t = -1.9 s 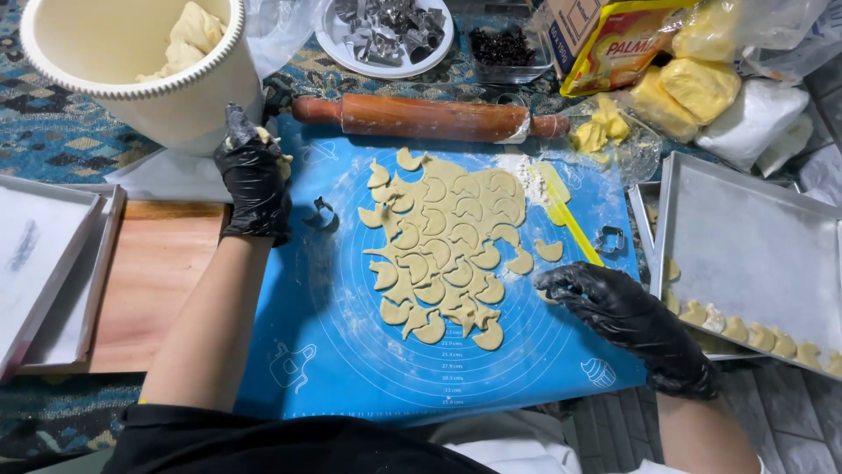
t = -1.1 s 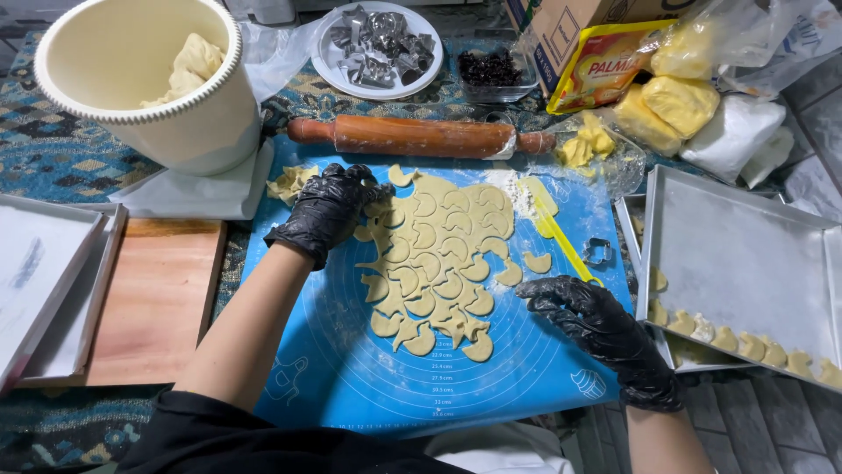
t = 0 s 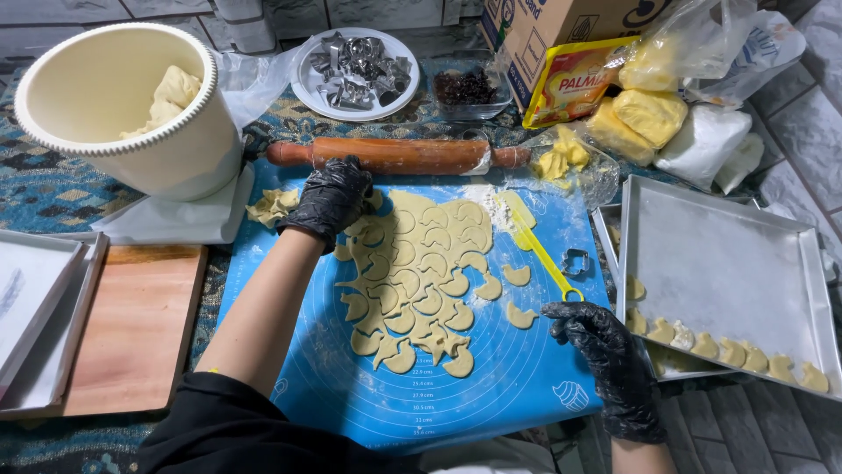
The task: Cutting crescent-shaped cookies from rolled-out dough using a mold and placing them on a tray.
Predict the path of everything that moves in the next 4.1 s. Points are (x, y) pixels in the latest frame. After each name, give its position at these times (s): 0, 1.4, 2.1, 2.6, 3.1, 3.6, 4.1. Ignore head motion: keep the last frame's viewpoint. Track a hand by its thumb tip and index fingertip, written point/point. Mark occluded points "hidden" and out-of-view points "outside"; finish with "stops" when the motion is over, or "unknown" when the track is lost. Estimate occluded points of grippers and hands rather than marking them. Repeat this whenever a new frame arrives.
crescent dough cookie: hidden (354, 225) (351, 226) (319, 234) (310, 284) hidden hidden
left hand: (368, 206)/(363, 187) (331, 197)/(345, 184) (354, 230)/(354, 217) (318, 238)/(324, 223) (289, 295)/(320, 261) (367, 245)/(356, 236) (361, 236)/(356, 237)
right hand: (574, 324)/(548, 307) (571, 307)/(554, 289) (574, 304)/(549, 294) (570, 305)/(544, 298) (566, 307)/(542, 299) (571, 303)/(551, 291) (570, 301)/(550, 292)

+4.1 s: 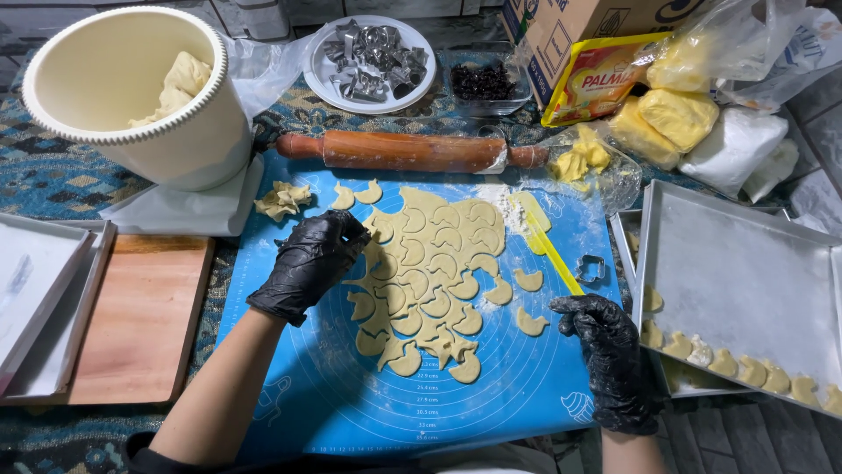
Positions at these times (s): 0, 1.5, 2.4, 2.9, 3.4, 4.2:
crescent dough cookie: hidden (352, 262) (304, 289) stops
left hand: (367, 236)/(362, 237) (349, 268)/(369, 236) (317, 304)/(325, 279) (355, 242)/(353, 226) (361, 256)/(356, 238) (340, 215)/(341, 212)

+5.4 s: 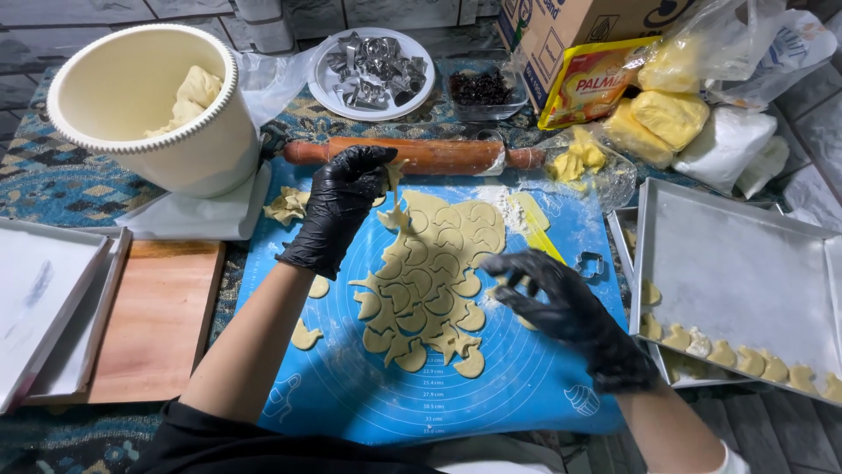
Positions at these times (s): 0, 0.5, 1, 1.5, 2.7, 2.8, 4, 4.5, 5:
ragged strip of dough trimmings: (395, 204) (400, 179) (411, 178) (417, 174) (371, 198) (376, 195) (388, 191) (381, 199) (392, 208)
left hand: (384, 168)/(391, 153) (398, 167)/(402, 151) (387, 190)/(400, 162) (396, 226)/(388, 222) (342, 248)/(343, 245) (343, 255)/(346, 249) (397, 230)/(396, 226) (375, 226)/(380, 225) (398, 212)/(388, 202)
right hand: (494, 294)/(486, 264) (394, 190)/(393, 185) (395, 182)/(401, 175) (401, 182)/(401, 173) (345, 227)/(354, 215) (346, 215)/(354, 212) (379, 204)/(384, 190) (383, 210)/(379, 191) (373, 235)/(377, 201)

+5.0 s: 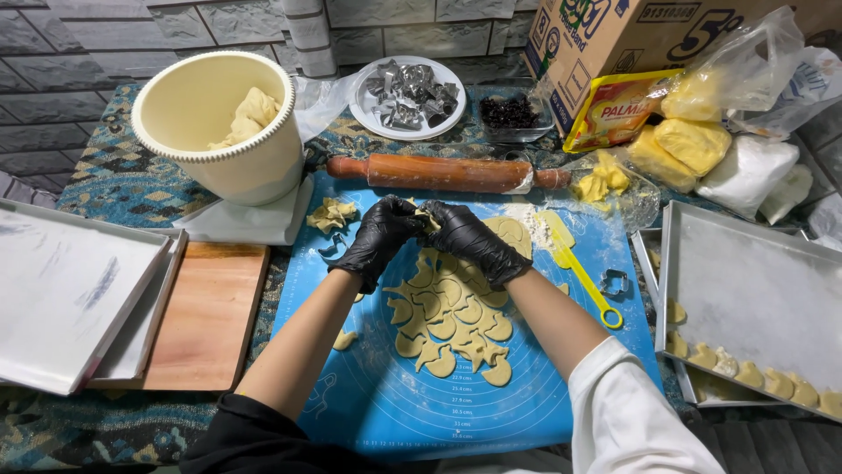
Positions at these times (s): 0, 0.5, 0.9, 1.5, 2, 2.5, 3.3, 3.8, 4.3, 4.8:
lump of dough scraps: (331, 215) (331, 215) (331, 215) (345, 210) (362, 205) (358, 206) (342, 218) stops
ragged strip of dough trimmings: (426, 219) (444, 193) (410, 196) hidden hidden hidden hidden hidden hidden hidden
ragged piece of dough trimmings: hidden hidden hidden (480, 345) (480, 345) (480, 345) (482, 321) (469, 290) (448, 262) (466, 241)
left hand: (433, 223)/(423, 213) (454, 217)/(438, 192) (429, 172)/(409, 161) (346, 203)/(346, 180) (381, 182)/(382, 155) (373, 204)/(373, 172) (490, 337)/(490, 303) (484, 295)/(479, 302) (457, 261)/(457, 256) (514, 270)/(485, 248)
right hand: (408, 243)/(412, 211) (432, 191)/(433, 171) (426, 196)/(432, 179) (504, 196)/(509, 183) (563, 246)/(562, 238) (525, 317)/(516, 295) (501, 312)/(504, 309) (481, 315)/(478, 287) (467, 261)/(466, 257) (476, 241)/(474, 237)

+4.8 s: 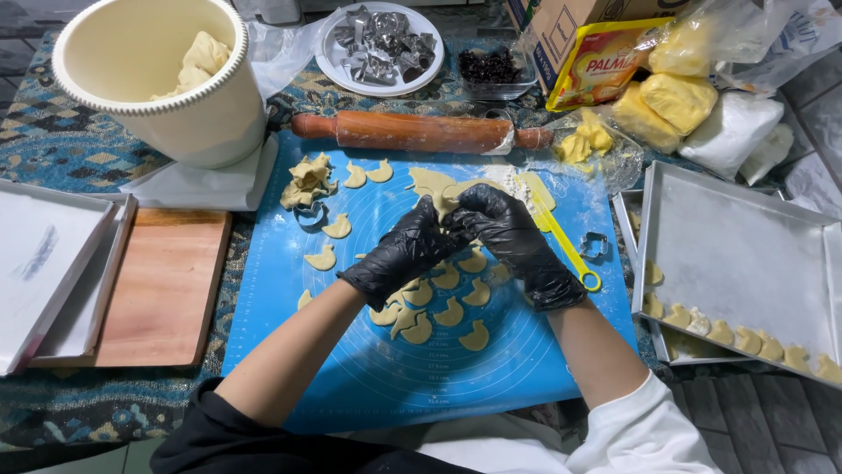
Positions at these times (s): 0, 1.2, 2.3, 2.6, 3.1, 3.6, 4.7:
ragged piece of dough trimmings: (443, 204) (464, 244) (460, 233) (460, 235) (442, 234) (370, 220) hidden
left hand: (492, 234)/(463, 211) (478, 260)/(471, 219) (459, 246)/(457, 235) (467, 252)/(461, 238) (469, 235)/(453, 210) (370, 203)/(382, 194) (404, 246)/(400, 254)
right hand: (453, 204)/(452, 200) (462, 253)/(464, 239) (480, 240)/(471, 228) (472, 243)/(462, 235) (442, 279)/(429, 244) (422, 282)/(424, 264) (406, 226)/(398, 226)

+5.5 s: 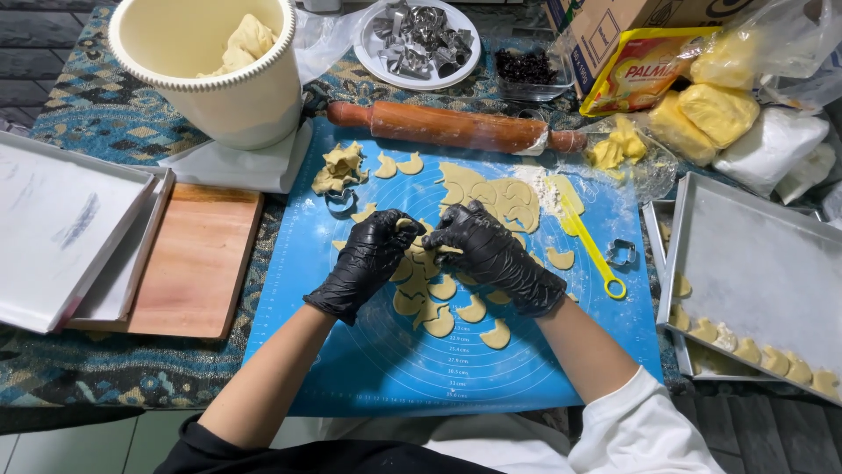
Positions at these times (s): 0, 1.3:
left hand: (419, 225)/(420, 226) (401, 227)/(398, 224)
right hand: (435, 257)/(431, 245) (443, 234)/(442, 225)

